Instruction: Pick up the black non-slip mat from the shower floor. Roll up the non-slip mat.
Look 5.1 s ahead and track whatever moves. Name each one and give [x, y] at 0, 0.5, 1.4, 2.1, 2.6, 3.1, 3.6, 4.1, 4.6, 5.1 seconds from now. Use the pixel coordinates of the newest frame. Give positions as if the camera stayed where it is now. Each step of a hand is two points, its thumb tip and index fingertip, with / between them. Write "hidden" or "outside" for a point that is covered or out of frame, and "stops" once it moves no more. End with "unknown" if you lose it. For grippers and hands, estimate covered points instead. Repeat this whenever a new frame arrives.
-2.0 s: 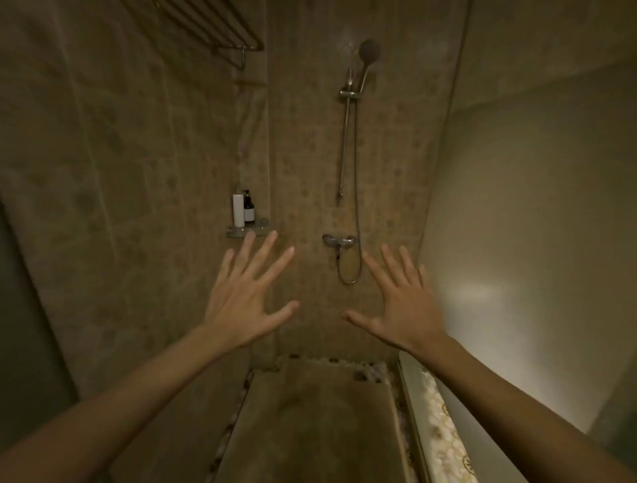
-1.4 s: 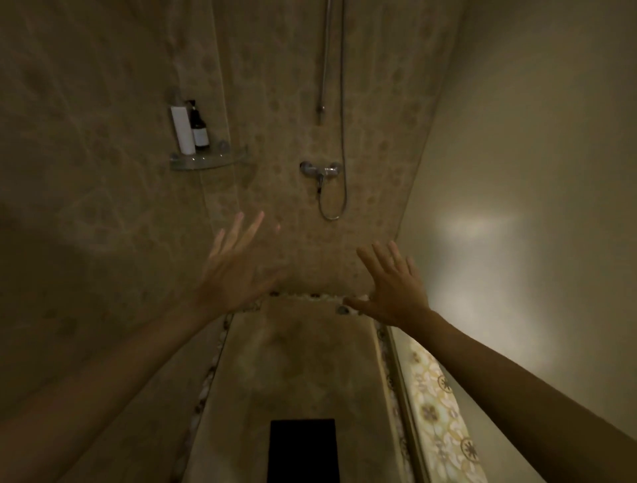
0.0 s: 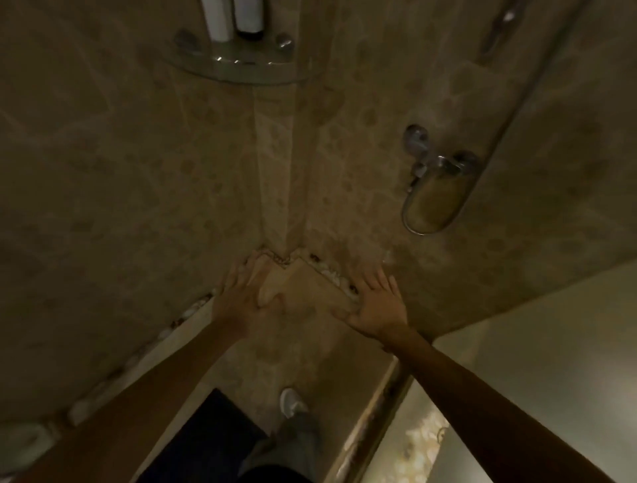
black non-slip mat: [202, 446] [202, 446] [202, 446] [202, 446] [199, 471] [201, 465] [209, 453] [209, 454] [206, 457] [205, 458]
left hand: [283, 293]/[266, 257] [201, 284]/[165, 260] [140, 460]/outside [231, 451]/[206, 479] [250, 422]/[236, 431] [247, 427]/[241, 429] [257, 421]/[242, 422] [253, 419]/[247, 418] [245, 426]/[237, 429] [248, 422]/[237, 430]
right hand: [329, 306]/[349, 265] [237, 275]/[232, 227] [155, 391]/[80, 430] [216, 404]/[193, 443] [225, 398]/[221, 413] [218, 397]/[216, 408] [219, 394]/[220, 401] [224, 389]/[222, 400] [217, 401]/[217, 413] [214, 392]/[213, 412]

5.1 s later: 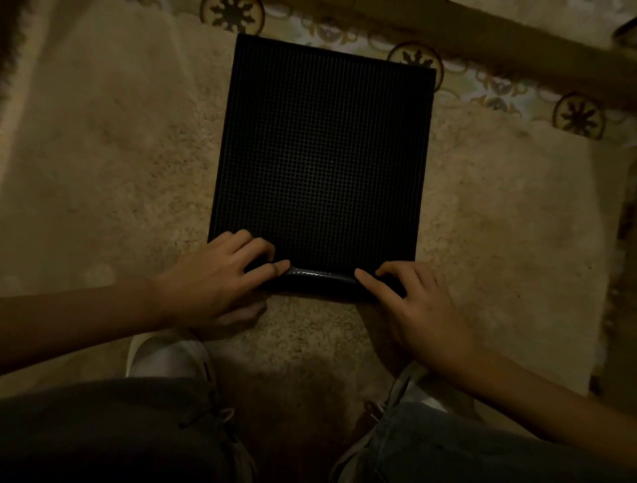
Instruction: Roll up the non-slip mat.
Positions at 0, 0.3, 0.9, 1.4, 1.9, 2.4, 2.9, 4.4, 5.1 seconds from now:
black non-slip mat: [323, 169] [324, 168] [324, 160] [325, 154] [325, 149] [327, 133] [329, 129] [333, 103] [334, 89]
left hand: [262, 292]/[283, 258] [256, 278]/[277, 247] [268, 269]/[292, 226] [255, 259]/[291, 220] [290, 241]/[299, 194] [299, 203]/[306, 168] [298, 170]/[305, 145] [326, 128]/[337, 65] [328, 83]/[300, 63]
right hand: [396, 306]/[369, 266] [395, 288]/[370, 252] [360, 264]/[361, 241] [367, 240]/[358, 225] [352, 238]/[355, 211] [365, 193]/[358, 173] [345, 195]/[362, 160] [380, 75]/[389, 95] [366, 54]/[378, 63]

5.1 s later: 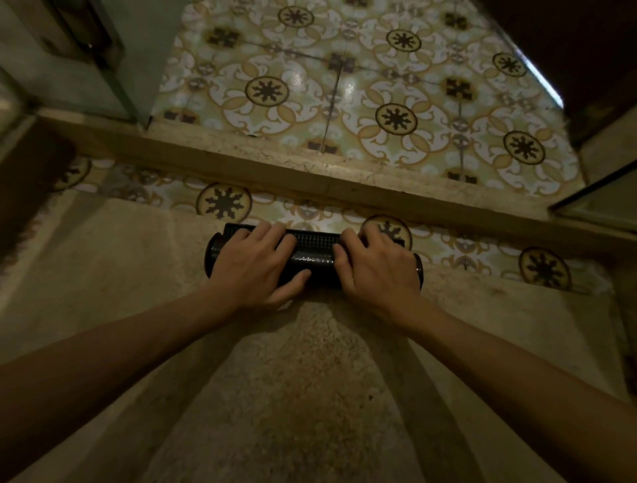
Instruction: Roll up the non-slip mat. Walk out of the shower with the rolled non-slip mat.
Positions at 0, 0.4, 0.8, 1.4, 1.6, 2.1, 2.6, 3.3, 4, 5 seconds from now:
black non-slip mat: [314, 258] [316, 250] [317, 231] [318, 226] [320, 231] hidden hidden hidden hidden outside
left hand: [306, 269]/[280, 248] [312, 222]/[298, 224] [307, 272]/[301, 209] [302, 249]/[302, 207] [296, 257]/[295, 213] unknown
right hand: [339, 244]/[351, 244] [322, 267]/[346, 230] [322, 262]/[339, 211] [342, 256]/[346, 204] [367, 266]/[360, 204] unknown

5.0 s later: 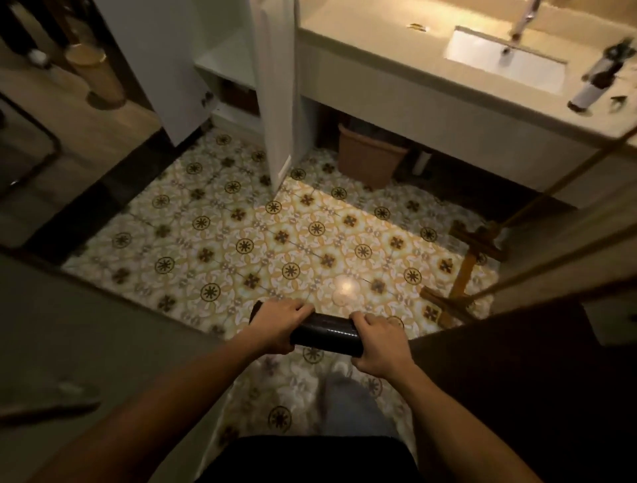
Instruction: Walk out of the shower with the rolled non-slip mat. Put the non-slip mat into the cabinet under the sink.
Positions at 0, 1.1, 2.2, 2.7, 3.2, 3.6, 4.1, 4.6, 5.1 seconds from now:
black non-slip mat: [324, 333] [212, 129] [198, 98] [227, 131] [236, 111] stops
left hand: [290, 346]/[304, 317] [191, 135]/[198, 120] [185, 98]/[198, 91] [217, 133]/[225, 125] [226, 110]/[233, 103] stops
right hand: [354, 361]/[354, 325] [235, 139]/[235, 128] [201, 106]/[211, 101] [232, 135]/[236, 128] [240, 120]/[245, 109] [242, 117]/[245, 106] [241, 117]/[245, 107] [242, 118]/[244, 105] [238, 120]/[240, 101]

